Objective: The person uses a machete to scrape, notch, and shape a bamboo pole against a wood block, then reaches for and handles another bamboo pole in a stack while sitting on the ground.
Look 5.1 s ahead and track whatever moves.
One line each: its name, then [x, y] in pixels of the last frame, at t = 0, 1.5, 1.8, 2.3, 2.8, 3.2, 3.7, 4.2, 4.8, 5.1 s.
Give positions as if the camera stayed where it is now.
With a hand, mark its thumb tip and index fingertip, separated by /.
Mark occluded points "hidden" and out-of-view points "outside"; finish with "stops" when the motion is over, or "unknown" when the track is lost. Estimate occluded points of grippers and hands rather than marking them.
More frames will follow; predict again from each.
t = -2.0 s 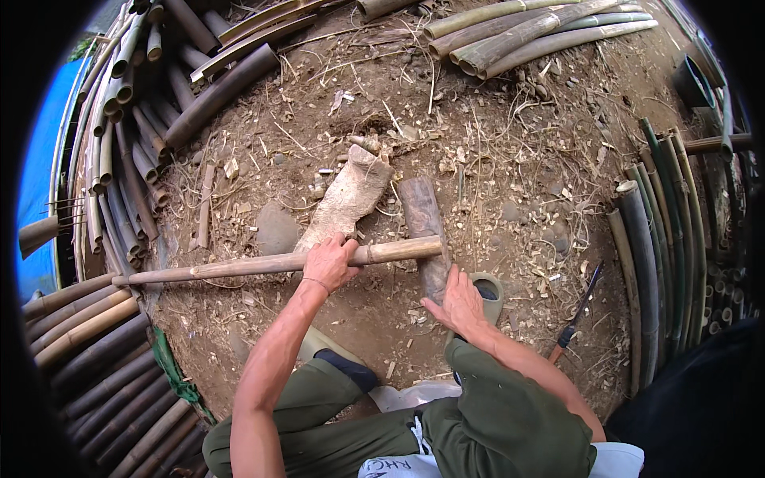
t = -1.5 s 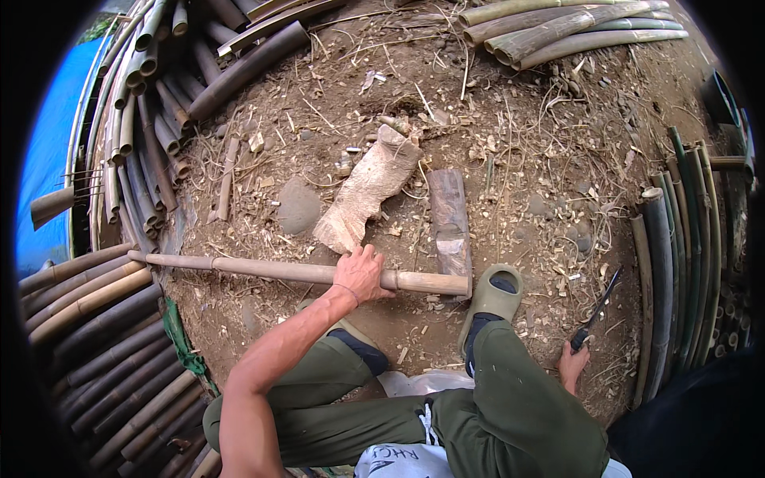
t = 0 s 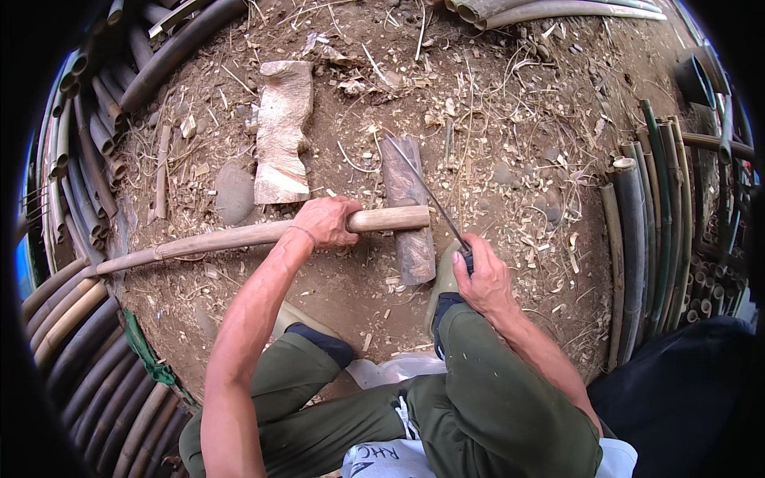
long tan bamboo pole: [263, 233] [283, 227] [281, 228] stops
machete: [436, 206] [452, 171] [464, 198] [405, 180] [422, 191] [419, 187] [405, 182] [420, 192] [413, 181] [425, 191]
right hand: [458, 256]/[466, 237] [459, 237]/[466, 219] [464, 248]/[467, 232] [442, 239]/[444, 227] [451, 232]/[451, 222] [449, 236]/[449, 224] [444, 232]/[444, 220] [450, 232]/[452, 223] [447, 231]/[449, 220] [455, 236]/[457, 230]

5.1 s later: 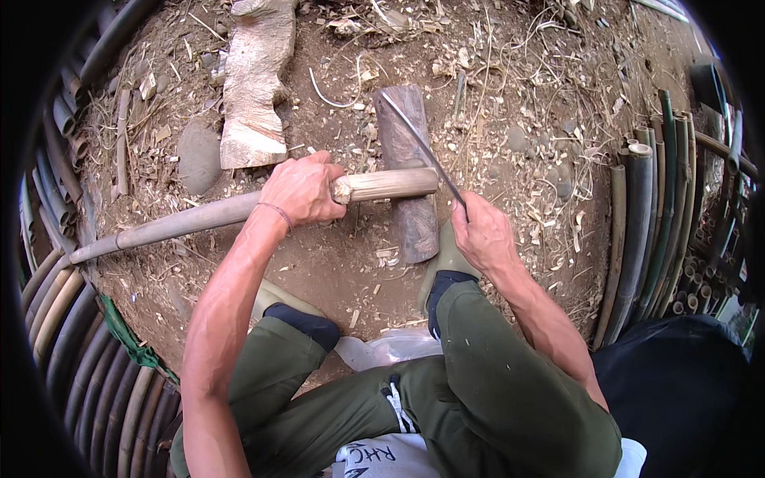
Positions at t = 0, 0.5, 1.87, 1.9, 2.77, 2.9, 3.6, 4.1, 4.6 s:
machete: [430, 155] [421, 132] [425, 159] [425, 155] [415, 154] [427, 154] [437, 162] [428, 156] [434, 138]
left hand: [335, 210]/[330, 181] [333, 216]/[331, 187] [336, 209]/[331, 186] [335, 208]/[331, 185] [334, 209]/[334, 186] [334, 207]/[333, 185] [334, 208]/[332, 182] [331, 201]/[330, 178] [325, 183]/[330, 176]

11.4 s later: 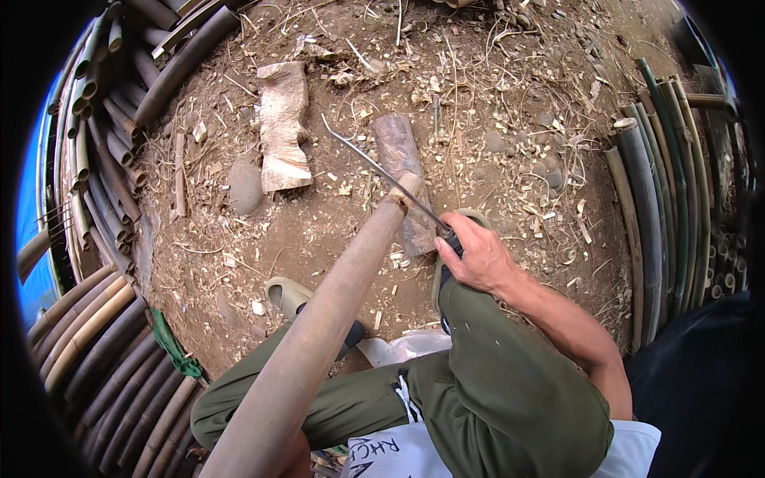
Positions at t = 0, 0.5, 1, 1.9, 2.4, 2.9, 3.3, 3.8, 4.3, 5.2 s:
long tan bamboo pole: hidden hidden [239, 380] [536, 67] [517, 89] [596, 105] [606, 108] stops
machete: [400, 188] [396, 172] [414, 168] [577, 221] [565, 208] [558, 156] [487, 223] [551, 150] [517, 185] [552, 153]
right hand: [440, 242]/[444, 219] [441, 244]/[447, 223] [438, 237]/[448, 214] [549, 250]/[546, 247] [541, 248]/[544, 244] [563, 219]/[576, 203] [512, 277]/[538, 243] [547, 235]/[563, 226] [518, 277]/[545, 255] [570, 221]/[570, 220]

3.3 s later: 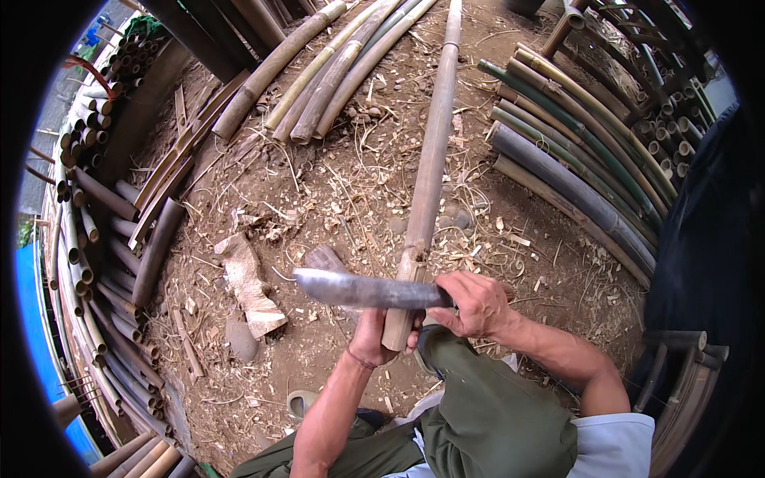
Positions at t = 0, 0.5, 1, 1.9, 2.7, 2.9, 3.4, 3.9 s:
machete: [388, 293] [407, 215] [391, 257] [403, 219] [385, 272] [402, 235] [407, 228] [426, 196]
right hand: [427, 318]/[440, 283] [434, 275]/[457, 258] [423, 316]/[448, 288] [436, 256]/[454, 251] [439, 289]/[456, 274] [440, 273]/[462, 268] [441, 268]/[460, 266] [453, 237]/[466, 246]

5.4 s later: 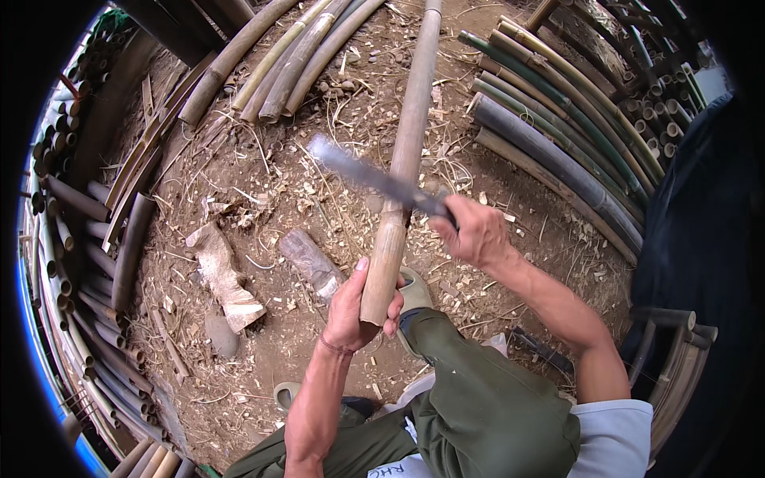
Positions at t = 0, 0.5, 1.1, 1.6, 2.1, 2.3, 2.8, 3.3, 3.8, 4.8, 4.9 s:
long tan bamboo pole: [412, 125] [377, 167] [353, 197] [358, 208] [355, 210] [363, 205] [359, 202] [359, 204] [359, 203] [355, 204] [354, 209]
machete: [392, 186] [470, 135] [363, 194] [360, 256] [349, 206] [366, 165] [391, 120] [364, 223] [352, 229] [362, 149] [356, 177]
left hand: [355, 257]/[398, 281] [345, 350]/[331, 336] [328, 334]/[307, 326] [329, 337]/[312, 325] [330, 328]/[313, 317] [334, 325]/[318, 313] [333, 329]/[315, 316] [333, 333]/[319, 323] [330, 333]/[325, 323] [333, 320]/[317, 312] [333, 320]/[317, 312]
right hand: [428, 226]/[448, 220] [481, 162]/[477, 182] [385, 216]/[402, 214] [378, 258]/[393, 236] [372, 218]/[395, 212] [385, 181]/[408, 171] [408, 140]/[432, 147] [381, 224]/[398, 206] [374, 214]/[389, 200] [381, 181]/[404, 176] [380, 197]/[402, 189]

